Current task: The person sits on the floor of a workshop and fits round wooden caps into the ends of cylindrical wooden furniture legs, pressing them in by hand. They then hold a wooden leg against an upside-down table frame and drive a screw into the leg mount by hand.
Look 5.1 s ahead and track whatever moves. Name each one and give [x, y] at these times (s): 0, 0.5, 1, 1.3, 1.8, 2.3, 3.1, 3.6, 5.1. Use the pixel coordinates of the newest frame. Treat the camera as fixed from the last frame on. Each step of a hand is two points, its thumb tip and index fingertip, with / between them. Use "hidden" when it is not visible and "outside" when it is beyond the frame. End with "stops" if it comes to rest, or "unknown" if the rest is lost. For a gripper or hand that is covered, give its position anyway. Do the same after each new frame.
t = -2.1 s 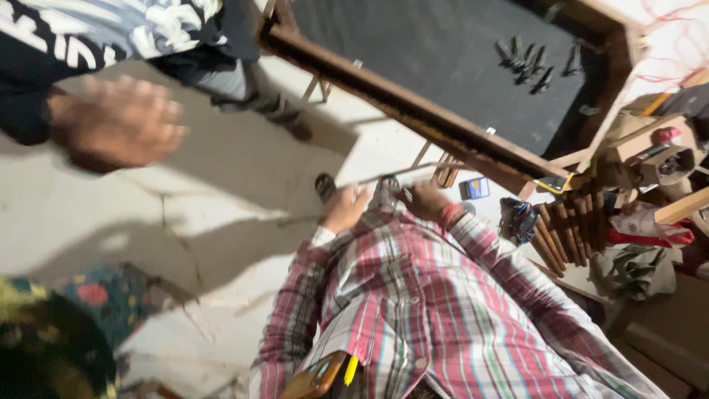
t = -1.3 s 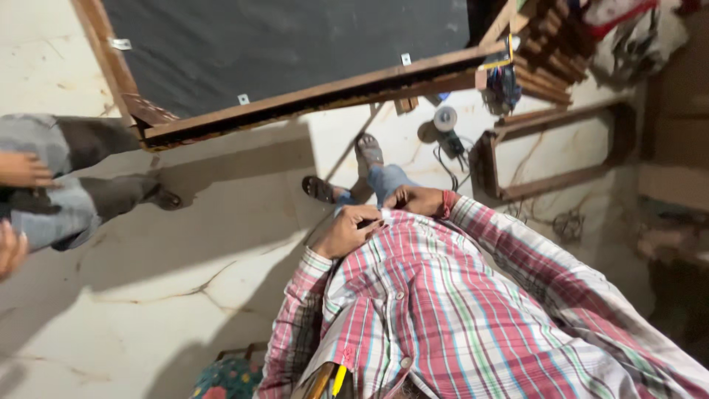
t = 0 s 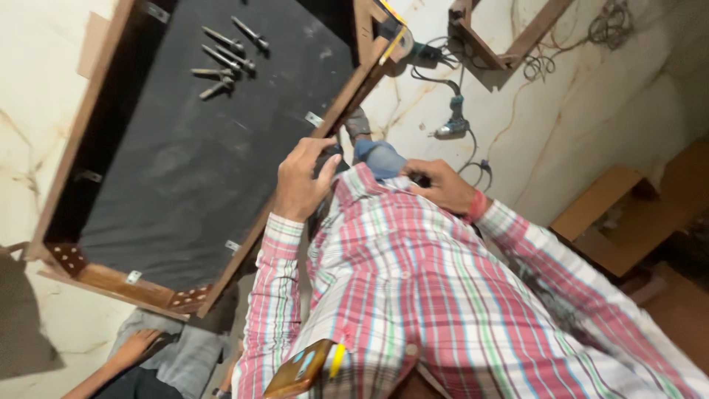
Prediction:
left hand: [338, 157]/[331, 142] [317, 135]/[297, 101] [307, 101]/[260, 50] [330, 148]/[298, 106] [313, 170]/[275, 145] [283, 210]/[246, 204] [279, 209]/[249, 205] [279, 208]/[251, 206] [298, 192]/[271, 175]
right hand: [410, 189]/[405, 178] [418, 214]/[414, 201] [420, 212]/[414, 201] [423, 194]/[424, 193] [404, 156]/[414, 153] [384, 150]/[392, 145] [397, 154]/[400, 152] [402, 145]/[402, 146] [394, 184]/[393, 187]

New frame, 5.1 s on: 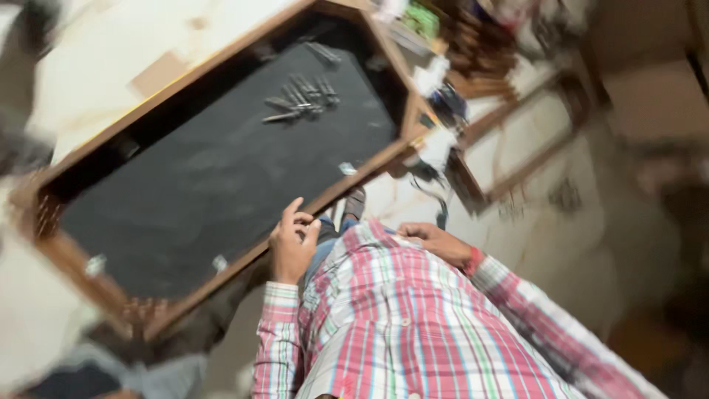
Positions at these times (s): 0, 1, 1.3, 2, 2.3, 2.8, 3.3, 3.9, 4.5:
left hand: [316, 222]/[299, 198] [468, 222]/[464, 197] [460, 243]/[452, 217] [439, 259]/[437, 265] [445, 251]/[444, 257] [481, 213]/[475, 221] [480, 135]/[470, 132] [446, 131]/[438, 125] [413, 95]/[406, 89]
right hand: [403, 241]/[399, 246] [518, 265]/[509, 268] [506, 253]/[510, 257] [528, 256]/[519, 256] [545, 243]/[553, 248] [558, 168]/[548, 171] [479, 107]/[480, 106] [453, 143]/[448, 135] unknown

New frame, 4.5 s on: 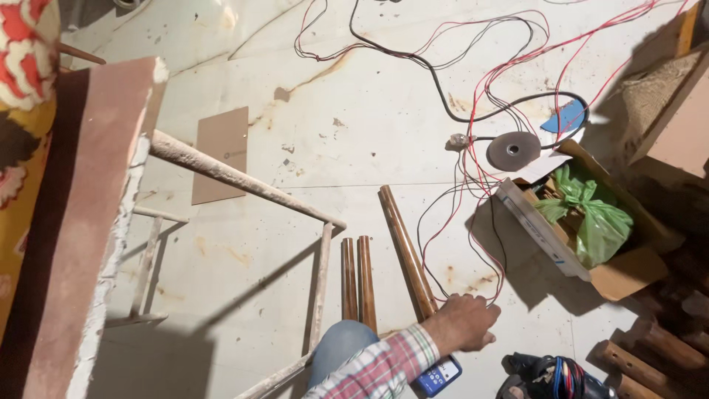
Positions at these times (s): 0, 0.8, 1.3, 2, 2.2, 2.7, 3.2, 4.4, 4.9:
tapered round wooden leg: outside outside outside outside outside outside [650, 391] [607, 392] outside
left hand: [493, 343]/[489, 319] [500, 375]/[515, 350] [491, 370]/[506, 344] [531, 396]/[542, 375] outside outside outside/[616, 373] outside/[579, 377] outside/[585, 389]

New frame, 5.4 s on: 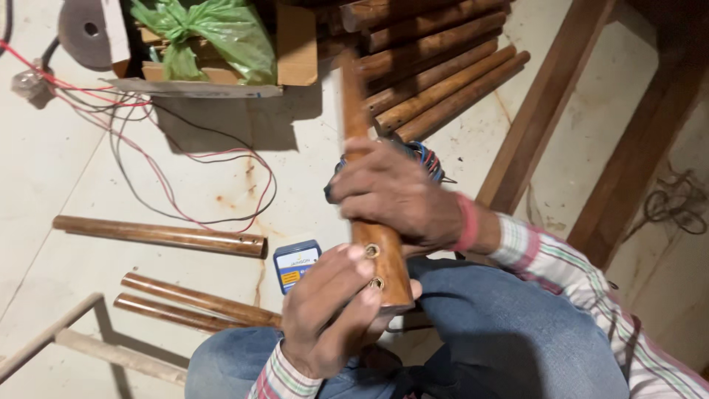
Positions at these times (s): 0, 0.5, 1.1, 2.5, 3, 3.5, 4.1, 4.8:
tapered round wooden leg: [368, 194] [475, 122] [494, 105] stops
round wooden leg with pale end: [445, 90] [445, 90] [445, 90] [455, 179] [459, 175] [444, 173] [446, 171] [460, 170]
round wooden leg with two holes: [430, 75] [430, 75] [430, 75] [447, 149] [425, 174] [409, 182] [402, 178] [399, 179]
left hand: [401, 292]/[375, 272] [378, 223]/[363, 171] [335, 190]/[329, 166] [418, 195]/[410, 105] [418, 194]/[415, 141] [423, 195]/[398, 156] [428, 194]/[396, 154] [429, 195]/[396, 157]
right hand: [354, 245]/[343, 210] [459, 144]/[446, 124] [438, 116]/[419, 93] [438, 196]/[412, 121] [437, 192]/[408, 146] [424, 196]/[399, 148] [443, 186]/[432, 156] [465, 183]/[433, 164]

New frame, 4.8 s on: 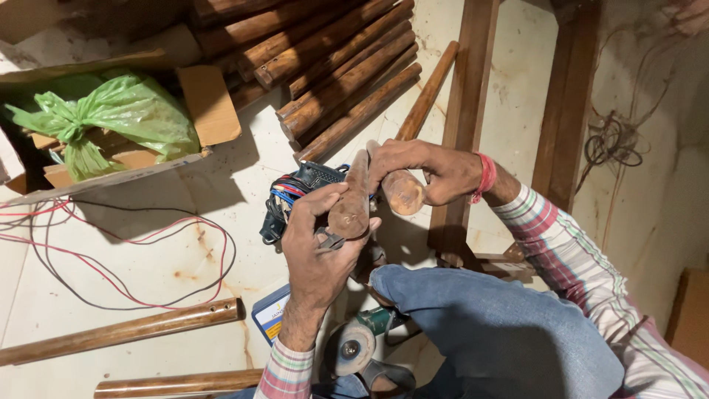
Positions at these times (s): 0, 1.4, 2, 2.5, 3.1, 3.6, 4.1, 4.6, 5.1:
round wooden leg with pale end: [401, 191] [315, 221] [192, 317] [116, 390] outside hidden hidden hidden hidden
round wooden leg with two holes: [351, 207] [387, 112] stops
dark round wooden leg: [349, 83] [349, 83] [349, 83] hidden hidden hidden hidden [349, 93] [306, 173]
left hand: [379, 225]/[334, 199] [345, 253]/[275, 202] [241, 321]/[161, 300] [202, 348]/[104, 352] unknown
right hand: [410, 201]/[374, 192] [295, 215]/[302, 181] [208, 316]/[179, 282] [258, 225]/[258, 204] [205, 323]/[143, 304] unknown

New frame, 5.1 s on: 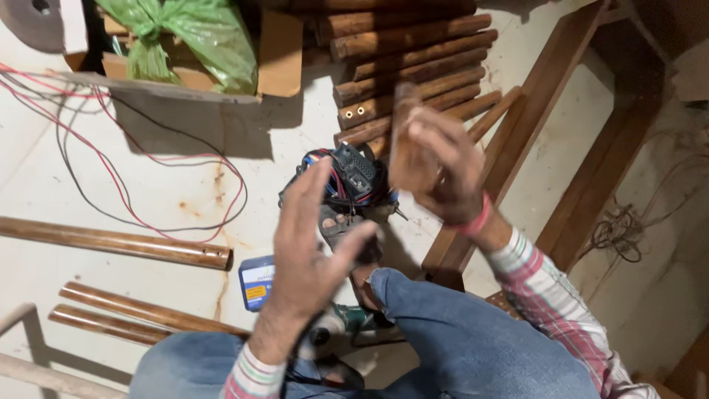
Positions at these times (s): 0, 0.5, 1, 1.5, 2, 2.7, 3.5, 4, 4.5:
round wooden leg with two holes: [460, 113] [460, 113] [460, 113] [460, 113] [460, 113] [460, 113] [460, 113] [386, 154] [373, 207]
dark round wooden leg: [412, 150] [282, 313] [198, 392] [233, 372] hidden [467, 143] [455, 136] stops
left hand: [369, 228]/[326, 165] [354, 241]/[305, 194] [338, 242]/[262, 230] [334, 238]/[268, 226] [336, 249]/[275, 224] [311, 238]/[291, 219] [308, 228]/[296, 209] [350, 222]/[307, 165] [383, 229]/[363, 191]
right hand: [398, 173]/[411, 130] [316, 251]/[304, 178] [295, 255]/[262, 199] [299, 254]/[265, 201] [286, 263]/[276, 208] [419, 175]/[406, 153] [395, 132]/[383, 111] [369, 184]/[369, 127] [367, 236]/[348, 173]

